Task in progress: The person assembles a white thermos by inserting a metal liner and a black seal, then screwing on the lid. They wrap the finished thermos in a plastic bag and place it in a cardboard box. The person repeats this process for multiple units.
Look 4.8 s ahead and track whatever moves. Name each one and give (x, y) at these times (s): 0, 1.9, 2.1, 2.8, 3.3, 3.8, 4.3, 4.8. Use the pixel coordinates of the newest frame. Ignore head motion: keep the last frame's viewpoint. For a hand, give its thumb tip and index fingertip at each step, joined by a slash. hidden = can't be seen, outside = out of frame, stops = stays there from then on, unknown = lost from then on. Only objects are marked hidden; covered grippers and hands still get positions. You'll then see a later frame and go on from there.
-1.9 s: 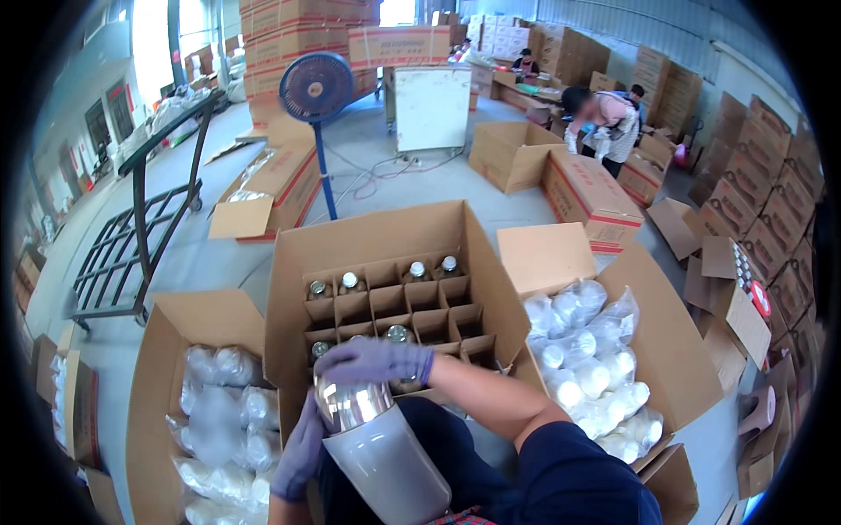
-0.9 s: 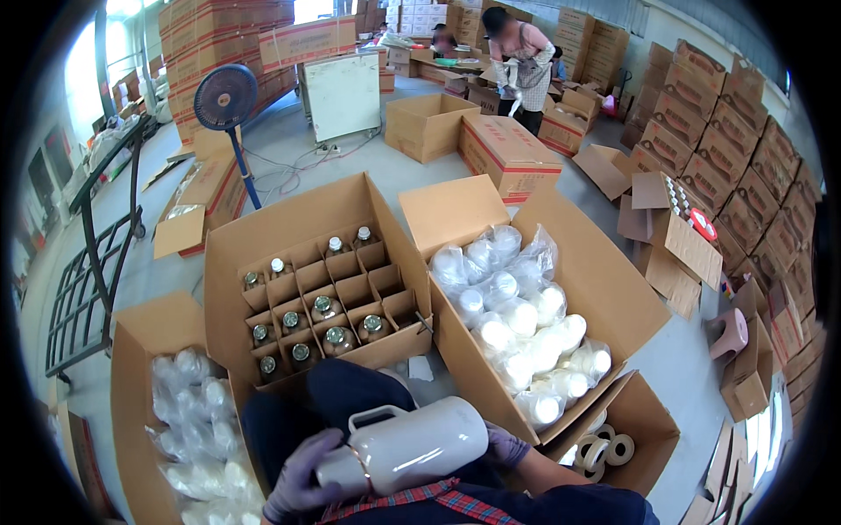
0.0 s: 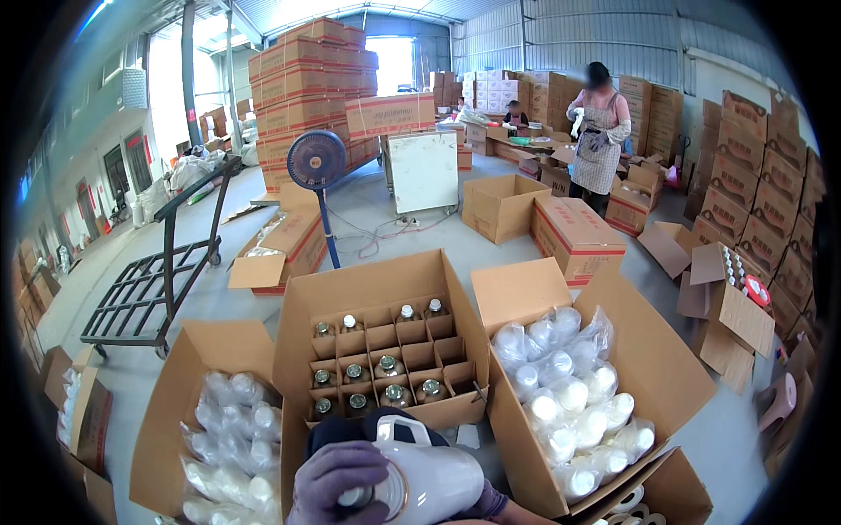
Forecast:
white thermos with handle: (418, 482) (386, 436) (403, 446) (422, 454) (445, 426) (406, 464) (374, 473) (374, 473)
round white threaded base lid: hidden hidden hidden hidden hidden outside (289, 434) (330, 376)
left hand: (392, 509)/(382, 477) (323, 487)/(319, 457) (378, 524)/(383, 510) (261, 480)/(256, 474) outside outside (298, 470)/(288, 417) (348, 416)/(307, 362)
right hand: (403, 463)/(393, 446) (455, 400)/(442, 393) (394, 418)/(403, 400) (403, 408)/(399, 404) (440, 348)/(435, 353) (371, 416)/(362, 408) (306, 436)/(297, 387) (337, 396)/(340, 355)

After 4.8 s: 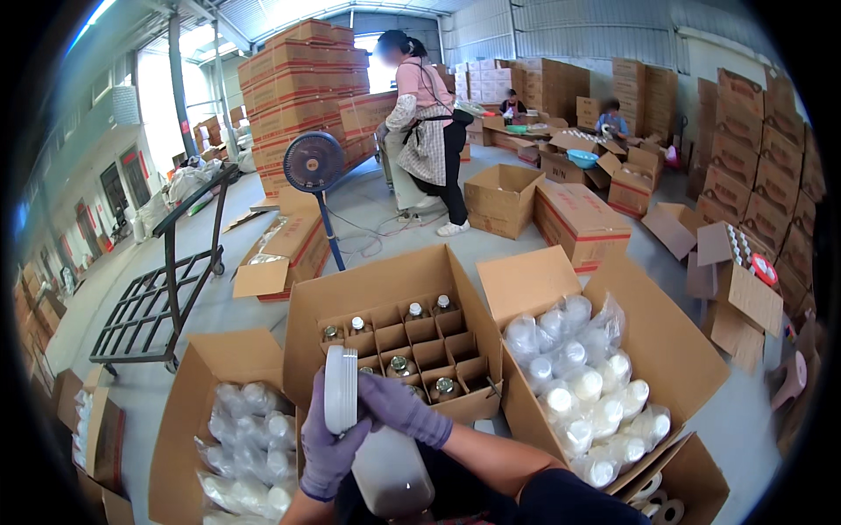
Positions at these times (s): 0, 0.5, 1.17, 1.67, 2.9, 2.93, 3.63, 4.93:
white thermos with handle: (392, 475) (392, 475) (384, 453) (375, 431) (367, 434) (366, 433) (408, 483) (420, 512)
round white threaded base lid: (342, 388) (354, 360) (367, 398) (364, 392) (361, 399) (357, 400) (412, 475) (458, 501)
thin metal tightening tool: (493, 386) (493, 386) (493, 386) (493, 386) (493, 386) (493, 386) hidden (460, 492)
left hand: (364, 426)/(318, 373) (375, 401)/(342, 349) (349, 422)/(359, 403) (330, 400)/(333, 390) (349, 401)/(364, 392) (353, 405)/(371, 400) (371, 455)/(384, 456) (403, 474)/(400, 478)
right hand: (351, 406)/(351, 363) (359, 379)/(361, 345) (393, 408)/(378, 401) (399, 397)/(387, 369) (375, 422)/(370, 382) (370, 431)/(359, 390) (476, 367)/(487, 362) (460, 494)/(466, 485)

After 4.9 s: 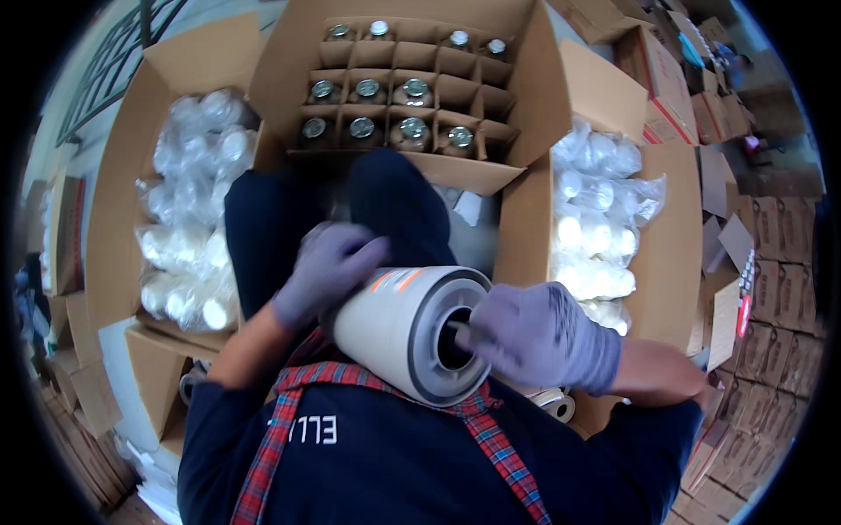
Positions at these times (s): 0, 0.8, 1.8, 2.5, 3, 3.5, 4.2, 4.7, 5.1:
white thermos with handle: (392, 328) (382, 321) (340, 247) (428, 205) (379, 230) stops
round white threaded base lid: (451, 337) (442, 331) (345, 189) hidden hidden hidden hidden hidden hidden
thin metal tightening tool: (463, 331) (445, 330) (715, 202) hidden hidden hidden hidden hidden hidden
clear plastic bag: (223, 110) (223, 110) (223, 110) (223, 110) (223, 110) (224, 73) (394, 29) (370, 49) (367, 95)
left hand: (383, 258)/(375, 260) (355, 298)/(386, 261) (301, 270)/(293, 279) (376, 213)/(346, 205) (263, 167)/(256, 170) (221, 72)/(214, 82) (317, 54)/(289, 4) (328, 38)/(321, 16) (288, 144)/(286, 118)
right hand: (470, 346)/(482, 335) (499, 361)/(494, 349) (651, 193)/(641, 178) (492, 156)/(502, 156) (488, 151)/(497, 135) (467, 121)/(481, 86) outside (434, 7)/(424, 8) (425, 101)/(417, 89)

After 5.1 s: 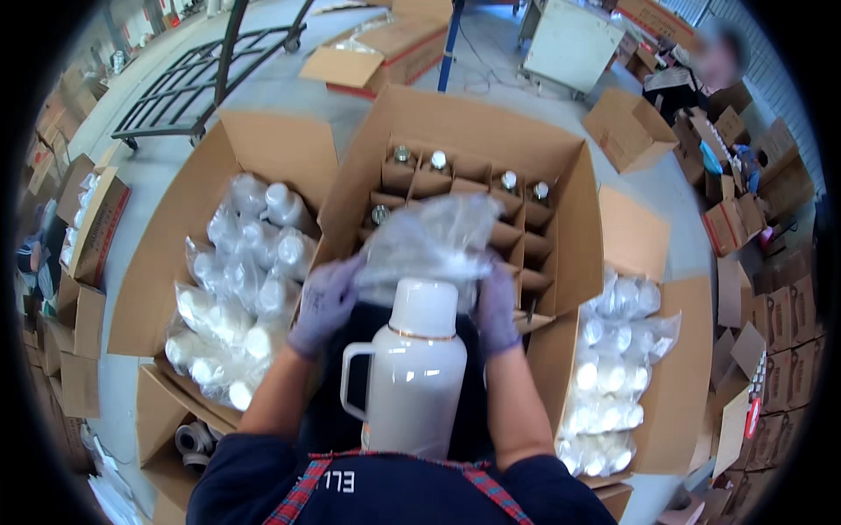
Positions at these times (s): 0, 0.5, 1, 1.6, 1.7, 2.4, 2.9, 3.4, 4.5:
white thermos with handle: (414, 378) (414, 378) (422, 382) (232, 330) (200, 262) (314, 222) (296, 181) stops
clear plastic bag: (427, 247) (394, 348) (412, 372) (200, 322) (182, 258) (310, 217) (295, 181) stops
white thermos with handle: (286, 209) (286, 209) (286, 209) (286, 209) (286, 209) (286, 209) (280, 206) (253, 185) (446, 259)
left hand: (351, 278)/(352, 253) (339, 397)/(335, 387) (337, 463)/(349, 450) (245, 386)/(245, 370) (233, 312)/(235, 303) (316, 255)/(318, 258) (266, 222)/(267, 219) (243, 216)/(240, 203) (393, 273)/(402, 273)
right hand: (476, 261)/(470, 246) (465, 382)/(471, 375) (468, 472)/(460, 459) (476, 421)/(466, 407) (472, 405)/(463, 390) (489, 383)/(480, 384) (491, 384)/(481, 381) (477, 373)/(468, 371) (492, 189)/(502, 178)

